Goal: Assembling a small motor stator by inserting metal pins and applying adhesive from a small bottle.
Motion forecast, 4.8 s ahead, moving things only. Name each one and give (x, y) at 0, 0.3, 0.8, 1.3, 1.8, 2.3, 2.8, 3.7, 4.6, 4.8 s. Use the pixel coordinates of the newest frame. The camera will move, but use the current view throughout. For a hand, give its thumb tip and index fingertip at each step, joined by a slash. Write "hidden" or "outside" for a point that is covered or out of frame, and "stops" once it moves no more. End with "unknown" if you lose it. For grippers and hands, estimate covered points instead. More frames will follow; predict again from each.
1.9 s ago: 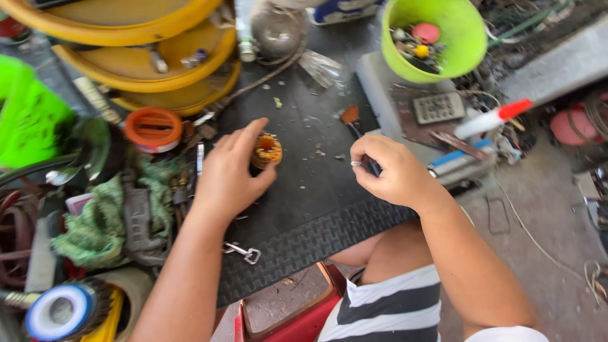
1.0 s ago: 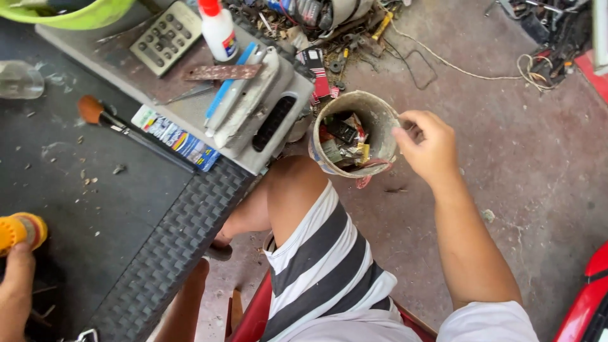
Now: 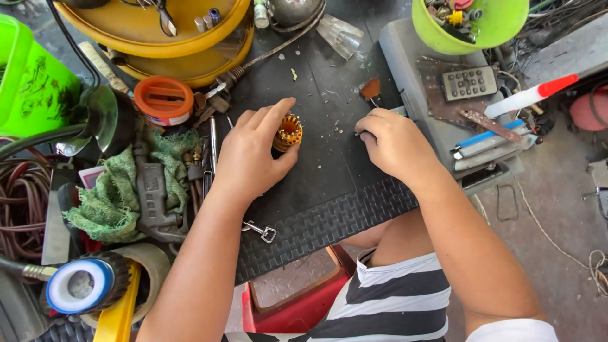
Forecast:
yellow screwdriver bit holder: (287, 132) (286, 138) (284, 138) (258, 123) (295, 146) (295, 145) (245, 125) (270, 143) (283, 135) (282, 136)
clear plastic cap: (340, 36) (340, 36) (340, 36) (340, 36) (340, 36) (340, 36) (340, 36) (340, 36) (340, 36) (334, 60)
left hand: (292, 145)/(292, 100) (290, 152)/(290, 108) (287, 149)/(287, 107) (265, 135)/(244, 78) (299, 162)/(300, 109) (294, 162)/(301, 110) (255, 135)/(235, 84) (276, 159)/(265, 98) (290, 151)/(276, 114) (288, 151)/(277, 119)
right hand: (365, 130)/(359, 130) (423, 58)/(417, 55) (390, 63)/(391, 67) (299, 138)/(294, 135) (302, 148)/(301, 155) (163, 243)/(166, 236) (354, 186)/(349, 187) (353, 177)/(349, 174) (326, 56)/(340, 25) (341, 63)/(345, 37)

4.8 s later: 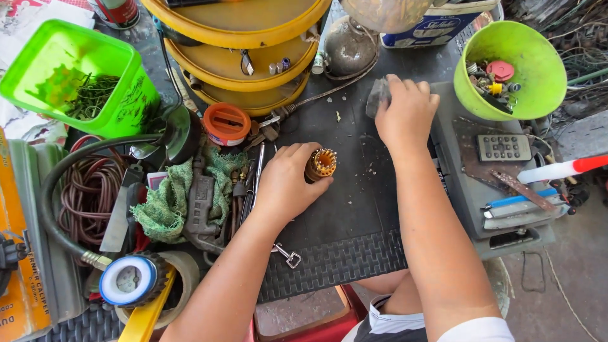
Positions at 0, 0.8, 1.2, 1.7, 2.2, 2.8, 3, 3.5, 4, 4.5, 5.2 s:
yellow screwdriver bit holder: (321, 164) (323, 166) (317, 164) (310, 160) (308, 161) (308, 161) (308, 162) (311, 165) (314, 166) (315, 164) (321, 164)
clear plastic cap: (377, 98) (367, 110) (349, 128) (337, 144) (328, 147) (329, 144) (329, 145) (332, 149) (336, 148) (335, 144) (345, 141)
left hand: (326, 179)/(319, 148) (326, 184)/(326, 145) (325, 178)/(318, 143) (327, 169)/(316, 136) (327, 169)/(314, 136) (329, 170)/(314, 137) (329, 171)/(314, 138) (330, 175)/(317, 142) (333, 178)/(322, 142) stops
right hand: (384, 101)/(390, 78) (358, 120)/(368, 100) (359, 137)/(360, 108) (350, 148)/(345, 117) (341, 148)/(335, 122) (339, 147)/(332, 119) (341, 147)/(331, 119) (346, 146)/(331, 122) (348, 147)/(336, 121) (339, 153)/(340, 120) (337, 145)/(363, 128)

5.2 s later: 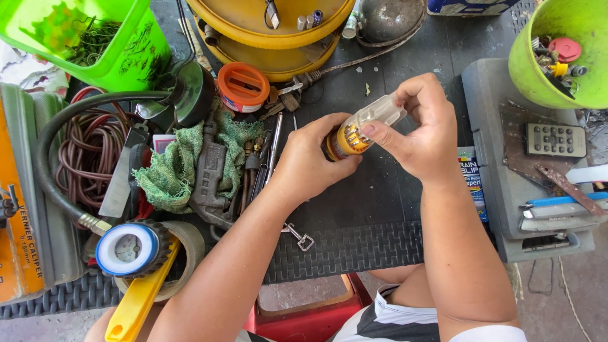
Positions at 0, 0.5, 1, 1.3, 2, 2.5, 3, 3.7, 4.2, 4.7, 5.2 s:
clear plastic cap: (377, 116) (384, 115) (396, 108) (394, 112) (400, 116) (403, 121) (393, 107) (389, 114) (390, 118) (384, 112) (389, 120)
left hand: (361, 159)/(351, 117) (363, 156)/(354, 115) (366, 161)/(360, 120) (365, 160)/(358, 122) (367, 164)/(365, 125) (367, 165)/(368, 131) (366, 154)/(358, 119) (370, 160)/(352, 123) (370, 162)/(352, 124) (367, 157)/(351, 112) (371, 166)/(358, 119)
right hand: (368, 120)/(400, 103) (384, 116)/(403, 100) (399, 115)/(417, 77) (402, 119)/(409, 86) (410, 124)/(415, 87) (421, 131)/(419, 92) (408, 110)/(412, 76) (411, 118)/(411, 89) (398, 122)/(401, 94) (399, 121)/(393, 78) (395, 130)/(399, 104)

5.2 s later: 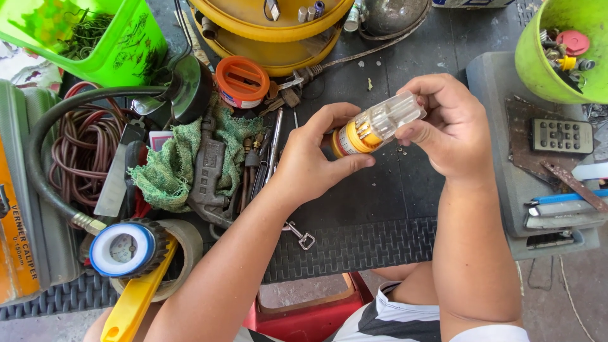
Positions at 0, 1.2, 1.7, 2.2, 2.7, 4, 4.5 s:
yellow screwdriver bit holder: (355, 137) (337, 140) (348, 137) (343, 142) stops
clear plastic cap: (391, 116) (354, 120) (367, 114) (359, 118) stops
left hand: (373, 163)/(359, 115) (357, 150)/(341, 117) (375, 146)/(361, 97) (371, 150)/(361, 99) (371, 155)/(359, 106) (359, 157)/(352, 113) (362, 160)/(352, 118)
right hand: (398, 126)/(402, 99) (358, 124)/(363, 107) (377, 115)/(364, 80) (373, 118)/(359, 88) (362, 129)/(357, 94) (364, 122)/(375, 104) (363, 134)/(353, 92)

